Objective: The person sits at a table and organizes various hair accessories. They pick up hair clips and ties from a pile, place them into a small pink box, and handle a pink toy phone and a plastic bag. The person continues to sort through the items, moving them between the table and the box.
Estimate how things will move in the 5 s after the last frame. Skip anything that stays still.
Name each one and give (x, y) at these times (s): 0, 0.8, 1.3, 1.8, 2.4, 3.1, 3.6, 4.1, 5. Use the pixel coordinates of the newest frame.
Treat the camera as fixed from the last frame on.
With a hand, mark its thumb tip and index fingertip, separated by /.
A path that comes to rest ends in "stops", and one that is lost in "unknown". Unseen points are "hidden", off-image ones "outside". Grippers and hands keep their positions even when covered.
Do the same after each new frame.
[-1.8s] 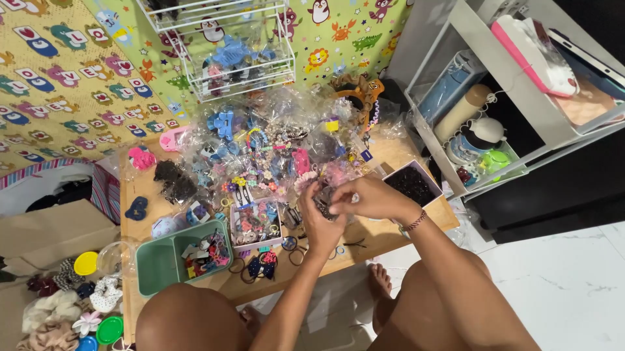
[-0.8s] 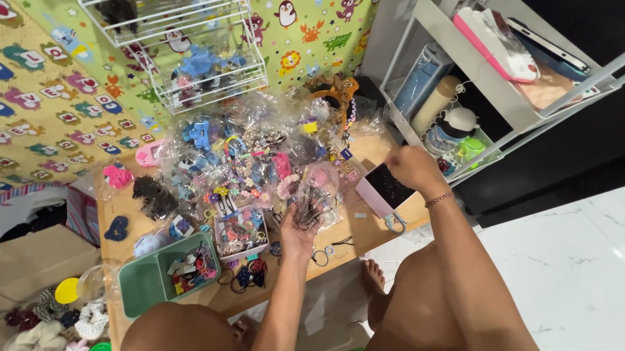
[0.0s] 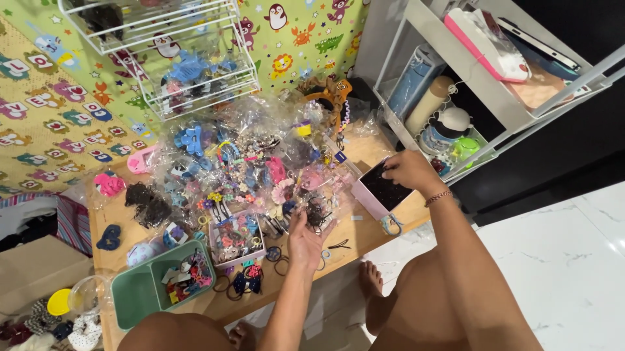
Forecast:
clear plastic bag of black hair ties: (317, 205) (320, 209) (319, 216) (311, 215) (319, 213) (317, 211) (320, 221) (322, 227) (316, 214)
small bunch of black hair ties: (387, 172) (347, 187) hidden hidden hidden hidden hidden hidden hidden
left hand: (302, 211)/(303, 206) (301, 211)/(305, 201) (300, 211)/(306, 203) (298, 214)/(310, 212) (302, 213)/(318, 209) (298, 214)/(304, 203) (311, 215)/(310, 209) (297, 212)/(312, 214) (298, 209)/(304, 210)
right hand: (385, 177)/(384, 171) (351, 187)/(350, 182) (328, 198)/(321, 209) (377, 179)/(383, 178) (382, 183)/(382, 183) (348, 184)/(344, 176) (331, 204)/(314, 210) (314, 210)/(308, 214) (389, 168)/(392, 169)

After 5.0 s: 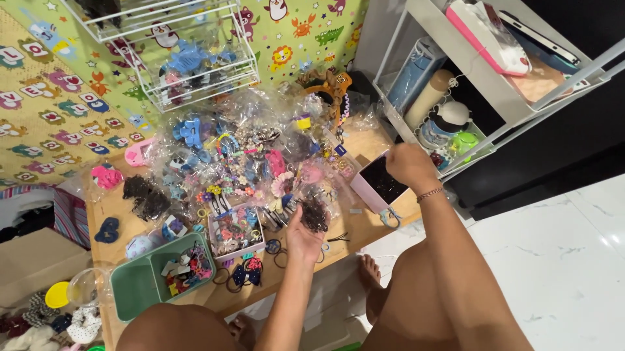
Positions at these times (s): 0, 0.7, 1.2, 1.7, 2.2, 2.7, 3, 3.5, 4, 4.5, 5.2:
clear plastic bag of black hair ties: (315, 208) (316, 210) (317, 208) (310, 208) (314, 203) (326, 195) (313, 206) (307, 199) (303, 198) (306, 208) (303, 221)
left hand: (297, 204)/(304, 204) (299, 206)/(302, 203) (304, 205)/(304, 207) (299, 204)/(298, 204) (303, 207)/(319, 208) (294, 204)/(313, 196) (294, 199)/(301, 201) (272, 200)/(285, 208) (274, 202)/(257, 200) (306, 205)/(295, 188) (292, 204)/(293, 198)
right hand: (388, 160)/(392, 162) (387, 170)/(382, 169) (354, 180)/(346, 169) (338, 197)/(319, 198) (344, 191)/(320, 154) (333, 178)/(332, 172) (321, 184)/(322, 174) (323, 175)/(323, 168) (324, 178)/(320, 151) (303, 210)/(294, 183) (294, 202)/(290, 197)

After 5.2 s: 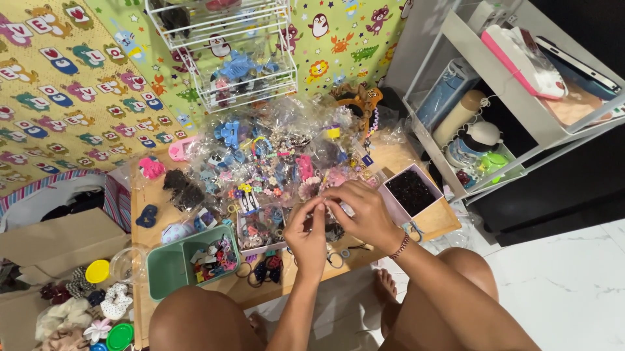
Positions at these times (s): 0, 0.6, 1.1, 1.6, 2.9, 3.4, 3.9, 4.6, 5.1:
clear plastic bag of black hair ties: (332, 220) (334, 223) (327, 211) (289, 205) (292, 203) (313, 209) (312, 208) (333, 177) (312, 178)
left hand: (323, 204)/(324, 197) (330, 209)/(338, 202) (296, 201)/(300, 196) (251, 203)/(253, 197) (267, 205)/(268, 201) (300, 206)/(304, 192) (281, 197)/(285, 198) (298, 159)/(291, 158) (296, 178)/(295, 164)
right hand: (327, 201)/(322, 196) (336, 195)/(338, 200) (383, 154)/(378, 155) (353, 180)/(350, 180) (323, 208)/(316, 205) (320, 186)/(311, 188) (329, 186)/(322, 176) (362, 153)/(363, 142) (337, 168)/(327, 148)

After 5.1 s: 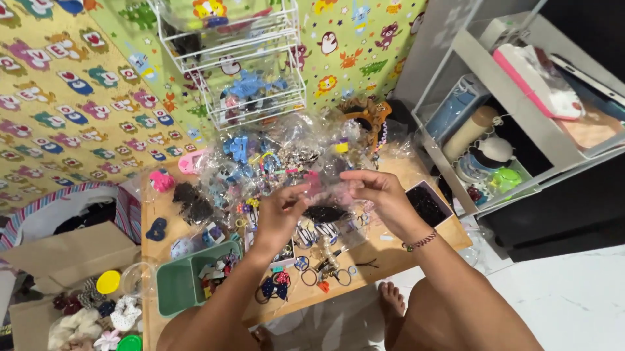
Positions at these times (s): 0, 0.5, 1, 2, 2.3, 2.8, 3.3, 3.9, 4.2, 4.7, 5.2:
clear plastic bag of black hair ties: (325, 205) (322, 215) (321, 214) (318, 231) (290, 239) (259, 186) (260, 201) stops
empty clear plastic bag: hidden hidden hidden hidden hidden hidden (333, 196) (355, 202) (333, 219) (328, 220) (335, 213)
left hand: (308, 202)/(307, 188) (303, 201)/(304, 195) (306, 202)/(304, 205) (297, 200)/(300, 203) (280, 212)/(278, 214) (240, 192)/(217, 189) (339, 208)/(334, 191) (335, 196)/(336, 186) (299, 214)/(287, 184) (288, 216)/(283, 208) (287, 209)/(287, 215)
right hand: (349, 194)/(339, 174) (347, 197)/(338, 182) (350, 203)/(347, 203) (343, 212)/(349, 226) (392, 173)/(387, 191) (447, 174)/(440, 185) (443, 190)/(444, 191) (387, 202)/(376, 188) (359, 230)/(350, 225) (377, 216)/(372, 218) (383, 204)/(377, 203)

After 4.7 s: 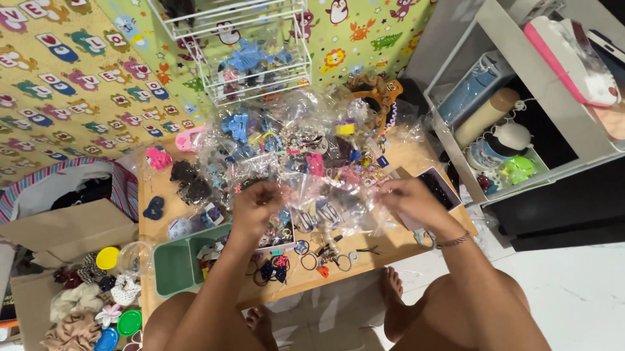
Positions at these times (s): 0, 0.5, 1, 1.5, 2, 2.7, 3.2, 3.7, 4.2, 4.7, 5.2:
empty clear plastic bag: (329, 204) (336, 197) (337, 193) (346, 195) (342, 193) (343, 197) (336, 192) (337, 200) (322, 223) (329, 235) (326, 221)
left hand: (286, 198)/(280, 190) (285, 192)/(285, 197) (284, 189)/(283, 188) (286, 194)/(284, 195) (303, 202)/(291, 195) (295, 211)/(282, 205) (278, 188)/(279, 159) (291, 221)/(268, 155) (323, 237)/(321, 229) (327, 239)/(329, 214) (342, 253)/(309, 185)
right hand: (381, 201)/(376, 203) (388, 189)/(382, 188) (396, 181)/(384, 171) (397, 178)/(388, 171) (386, 183)/(380, 177) (394, 179)/(386, 175) (384, 190)/(377, 184) (367, 198)/(361, 195) (313, 267)/(318, 182) (327, 248)/(314, 199) (325, 229)/(322, 184)

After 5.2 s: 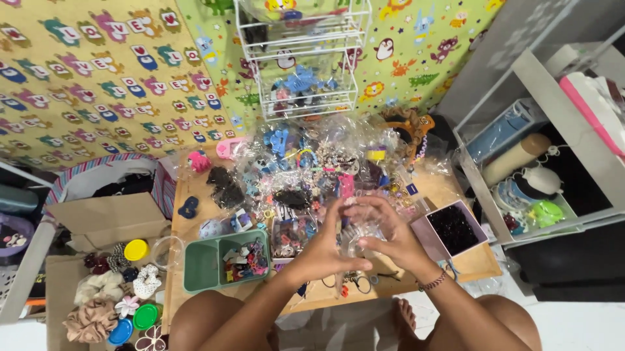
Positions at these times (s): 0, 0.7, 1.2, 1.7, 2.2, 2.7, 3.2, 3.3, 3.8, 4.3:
empty clear plastic bag: (357, 234) (360, 220) (343, 228) (333, 204) (302, 184) (288, 175) (294, 180) (293, 183) (296, 197) hidden
lime green scissors in clear wrapper: hidden (293, 6) (293, 6) (293, 6) (264, 5) (361, 70) (338, 149) (332, 157) (322, 170) (325, 175)
left hand: (372, 265)/(343, 198) (348, 242)/(331, 200) (337, 238)/(331, 201) (323, 226)/(309, 190) (309, 207)/(281, 176) (298, 195)/(259, 162) (305, 199)/(270, 168) (303, 204)/(276, 172) (307, 210)/(283, 178) (298, 192)/(302, 196)
right hand: (356, 241)/(357, 198) (388, 216)/(386, 198) (358, 237)/(356, 238) (377, 192)/(368, 185) (270, 7)/(265, 5) (416, 45)/(415, 29) (374, 134)/(369, 122) (363, 142)/(356, 134) (348, 156)/(344, 137) (347, 155)/(346, 136)

